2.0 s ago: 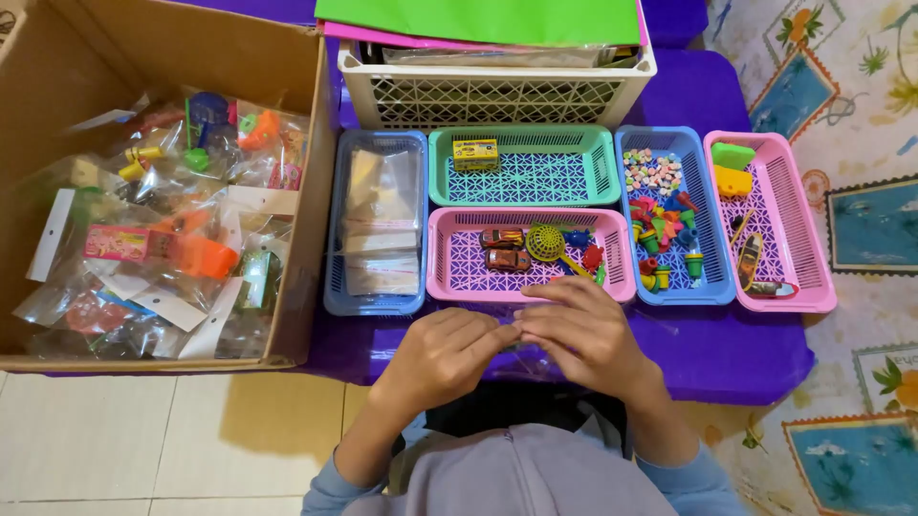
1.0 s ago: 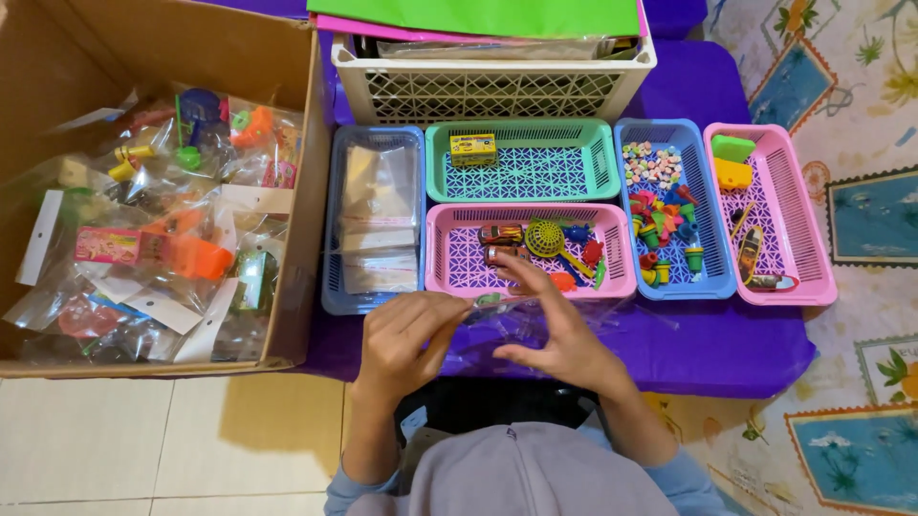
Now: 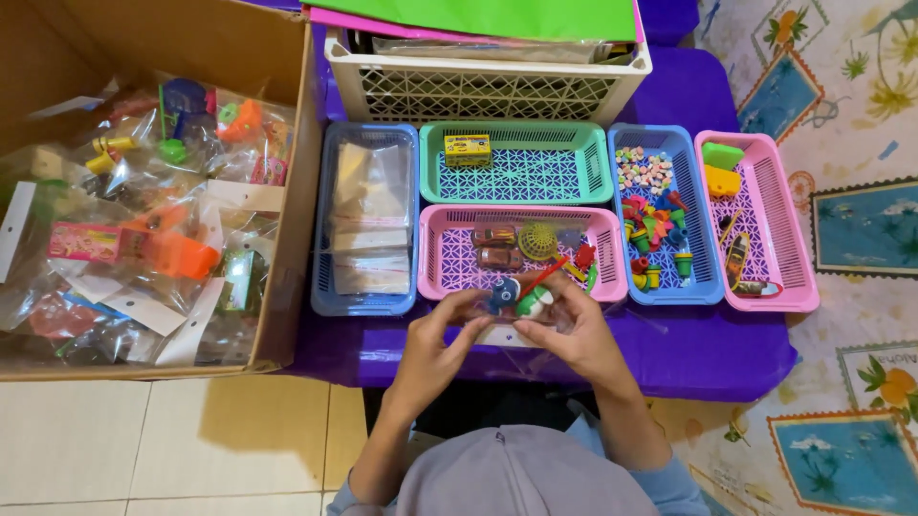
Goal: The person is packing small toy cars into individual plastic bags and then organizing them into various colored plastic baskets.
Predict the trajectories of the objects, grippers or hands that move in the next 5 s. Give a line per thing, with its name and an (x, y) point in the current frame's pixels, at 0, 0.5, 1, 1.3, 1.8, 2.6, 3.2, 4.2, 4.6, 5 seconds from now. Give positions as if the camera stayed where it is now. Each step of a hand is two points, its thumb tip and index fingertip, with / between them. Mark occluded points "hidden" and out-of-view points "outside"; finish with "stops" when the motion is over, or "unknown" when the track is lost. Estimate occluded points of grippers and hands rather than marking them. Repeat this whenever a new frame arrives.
clear bag with blue, green and red toys: (518, 294) (515, 292) (500, 258) (489, 238) (439, 224) (174, 106) stops
left hand: (490, 324)/(488, 291) (496, 319)/(488, 292) (443, 276)/(427, 247) (331, 278)/(340, 269) (228, 343)/(157, 363) (257, 330)/(222, 347) (324, 237)/(297, 210) (351, 223)/(323, 189) (343, 223)/(311, 196) (344, 237)/(341, 215)
right hand: (513, 334)/(522, 282) (516, 315)/(519, 268) (506, 251)/(528, 191) (483, 223)/(503, 196) (401, 223)/(403, 182) (253, 196)/(231, 149) (356, 220)/(343, 204) (377, 202)/(364, 201) (380, 194)/(364, 194) (384, 201)/(369, 198)

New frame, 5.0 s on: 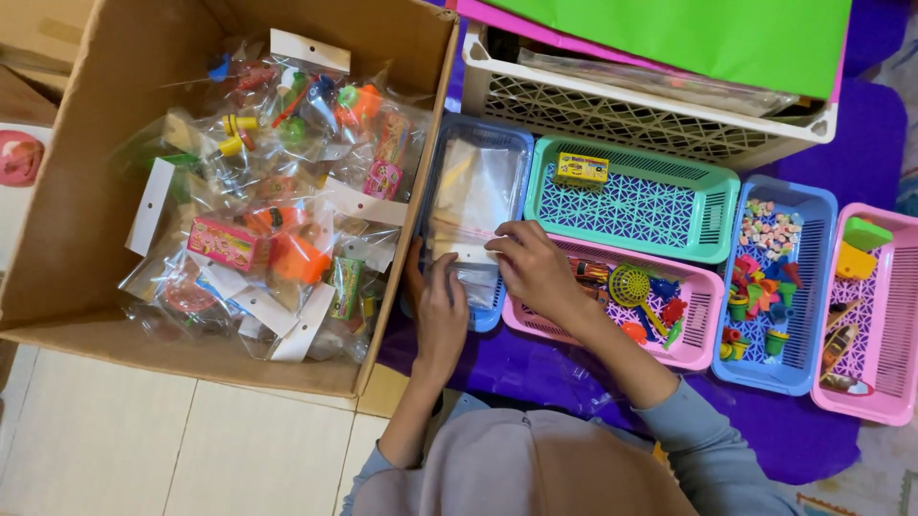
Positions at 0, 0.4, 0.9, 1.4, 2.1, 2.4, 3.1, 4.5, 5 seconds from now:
left hand: (453, 276)/(454, 253) (458, 283)/(455, 257) (461, 288)/(447, 250) (463, 287)/(447, 251) (460, 311)/(437, 271) (456, 319)/(445, 296) (474, 312)/(468, 285) (480, 298)/(473, 267) (485, 299)/(478, 271)
right hand: (503, 253)/(490, 250) (481, 264)/(480, 253) (480, 252)/(478, 255) (474, 267)/(473, 255) (478, 274)/(481, 270) (477, 295)/(473, 288) (493, 281)/(489, 264) (492, 277)/(501, 250) (506, 266)/(506, 244)

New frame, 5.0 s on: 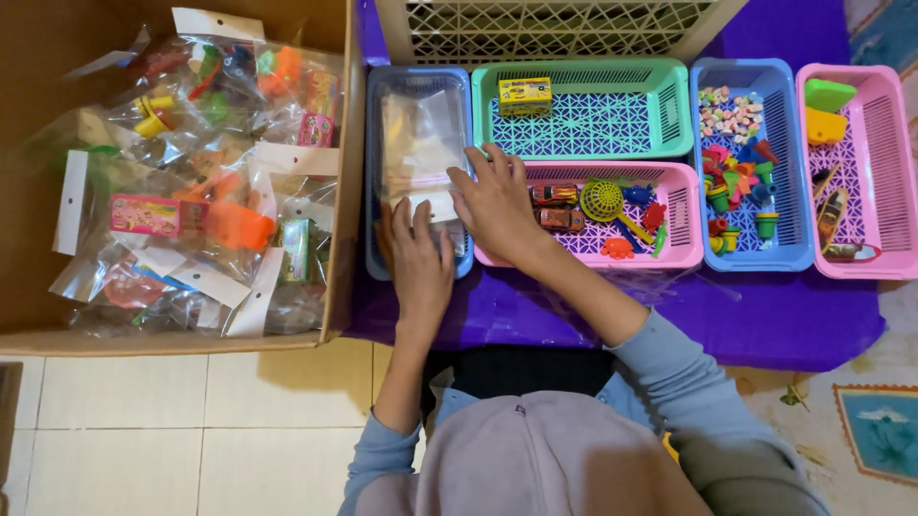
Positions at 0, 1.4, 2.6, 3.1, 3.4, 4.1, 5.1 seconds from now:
clear plastic bag with white header: (422, 163) (422, 163) (423, 208) (428, 261) (488, 248) (481, 223) (628, 302)
left hand: (445, 235)/(430, 205) (434, 232)/(412, 197) (449, 242)/(428, 206) (435, 236)/(418, 200) (405, 244)/(464, 222) (483, 247)/(477, 260) (633, 282)/(620, 214)
right hand: (456, 193)/(451, 171) (444, 217)/(443, 203) (444, 240)/(450, 242) (470, 303)/(473, 307) (528, 261)/(534, 264) (517, 296)/(525, 242) (671, 285)/(685, 296)

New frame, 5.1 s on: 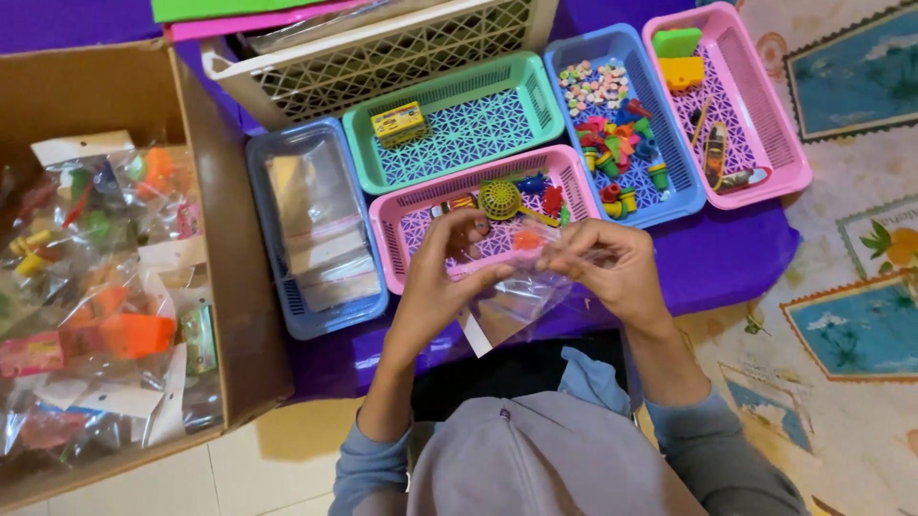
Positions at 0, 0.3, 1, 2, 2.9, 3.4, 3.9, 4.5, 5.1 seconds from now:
clear plastic bag with white header: (514, 294) (566, 256) (598, 247) (509, 207) (498, 274) (478, 271) (469, 267) (471, 264) (488, 239)
yellow toy skateboard: (714, 153) (714, 153) (715, 131) (639, 167) (564, 215) (515, 244) (494, 247) (480, 265) (496, 246)
left hand: (514, 274)/(483, 216) (551, 252)/(532, 250) (591, 226)/(575, 230) (493, 213)/(486, 217) (464, 271)/(468, 277) (461, 263)/(484, 271) (471, 282)/(504, 279) (466, 266)/(515, 280) (385, 249)/(459, 236)
right hand: (543, 268)/(561, 273) (650, 192)/(624, 211) (701, 152)/(717, 155) (689, 139)/(688, 129) (606, 200)/(603, 194) (552, 225)/(537, 226) (531, 223)/(518, 221) (506, 259)/(497, 226) (529, 227)/(527, 217)

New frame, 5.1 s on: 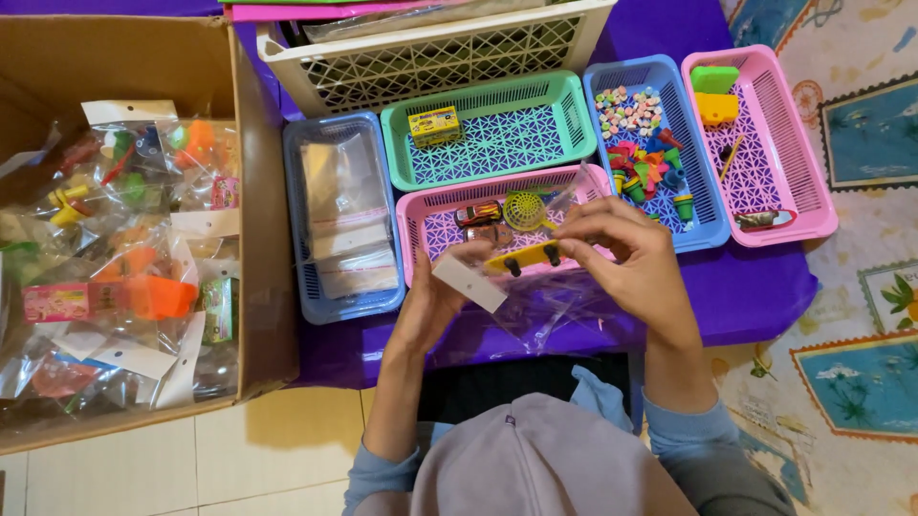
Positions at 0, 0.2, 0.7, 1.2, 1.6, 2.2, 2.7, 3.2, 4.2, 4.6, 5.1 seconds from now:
clear plastic bag with white header: (516, 251) (513, 250) (501, 243) (499, 243) (507, 234) (500, 241) (492, 248) (487, 261) (480, 263) (474, 270) (483, 289)
yellow toy skateboard: (526, 258) (520, 257) (505, 245) (501, 254) (510, 242) (499, 247) (492, 262) (483, 263) (478, 269) (473, 275) (488, 291)
left hand: (413, 248)/(486, 245) (487, 282)/(488, 258) (478, 274)/(468, 248) (475, 272)/(466, 243) (477, 268)/(472, 246) (472, 260)/(486, 259) (456, 268)/(476, 266) (445, 264)/(470, 261) (464, 283)/(464, 276) (469, 290)/(460, 268) (448, 301)/(442, 284)
right hand: (562, 243)/(562, 234) (556, 240)/(553, 231) (546, 246)/(546, 223) (546, 248)/(544, 241) (560, 231)/(558, 224) (547, 248)/(544, 238) (545, 262)/(540, 248) (534, 270)/(533, 265) (529, 283)/(530, 273) (523, 267)/(522, 259) (533, 277)/(529, 265)

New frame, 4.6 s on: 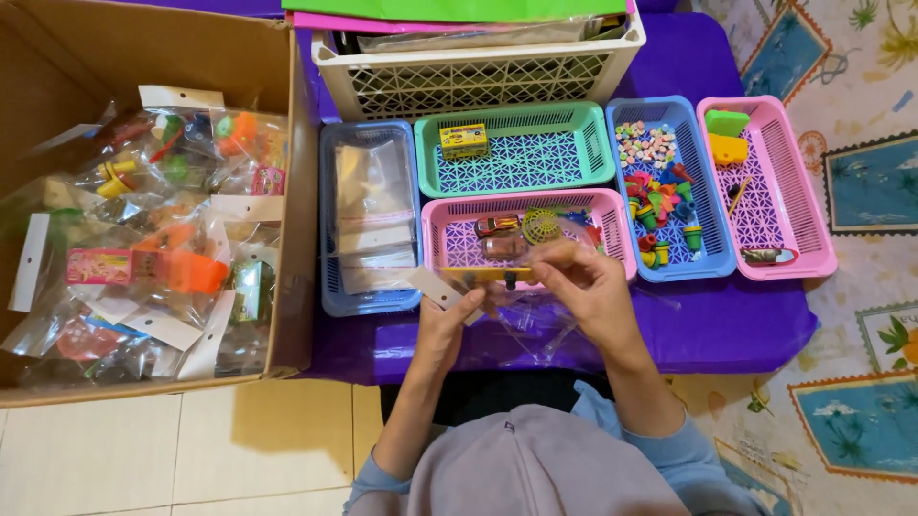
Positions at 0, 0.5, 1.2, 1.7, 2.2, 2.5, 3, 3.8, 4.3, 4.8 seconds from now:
clear plastic bag with white header: (491, 271) (498, 289) (512, 322) (499, 344) (500, 369) (485, 376) (478, 373) (480, 361) (488, 358) (490, 353)
yellow toy skateboard: (489, 275) (503, 290) (513, 322) (499, 336) (498, 360) (503, 355) hidden hidden hidden hidden
left hand: (484, 290)/(475, 270) (463, 299)/(457, 283) (477, 284)/(479, 281) (477, 286)/(482, 280) (506, 302)/(510, 281) (503, 311)/(508, 289) (492, 312)/(499, 298) (482, 319)/(490, 295) (485, 327)/(490, 302) (481, 331)/(486, 307)
right hand: (538, 270)/(538, 262) (548, 278)/(545, 267) (549, 299)/(545, 267) (530, 303)/(521, 266) (504, 298)/(496, 293) (502, 294)/(496, 290) (497, 297)/(488, 295) (490, 301)/(484, 298) (489, 300)/(486, 300) (484, 303)/(482, 305)

